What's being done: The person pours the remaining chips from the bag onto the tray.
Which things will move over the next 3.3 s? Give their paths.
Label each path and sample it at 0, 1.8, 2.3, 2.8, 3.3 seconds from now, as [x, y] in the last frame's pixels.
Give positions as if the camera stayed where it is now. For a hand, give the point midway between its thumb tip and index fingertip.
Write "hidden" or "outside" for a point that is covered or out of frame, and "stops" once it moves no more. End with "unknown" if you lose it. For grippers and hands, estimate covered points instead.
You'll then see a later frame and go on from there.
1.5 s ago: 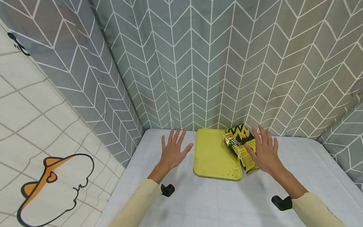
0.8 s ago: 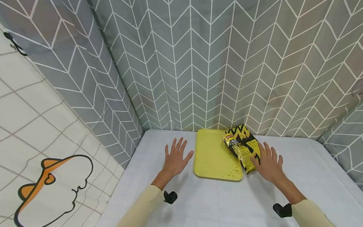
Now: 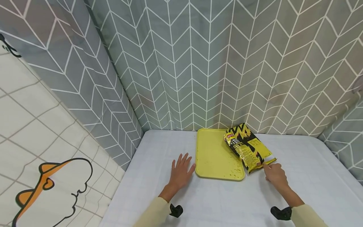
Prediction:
yellow and black chip bag: [248, 148] [251, 149] [251, 147] [250, 141] [252, 140]
right hand: [269, 170] [274, 162] [267, 158] [268, 153] [270, 149]

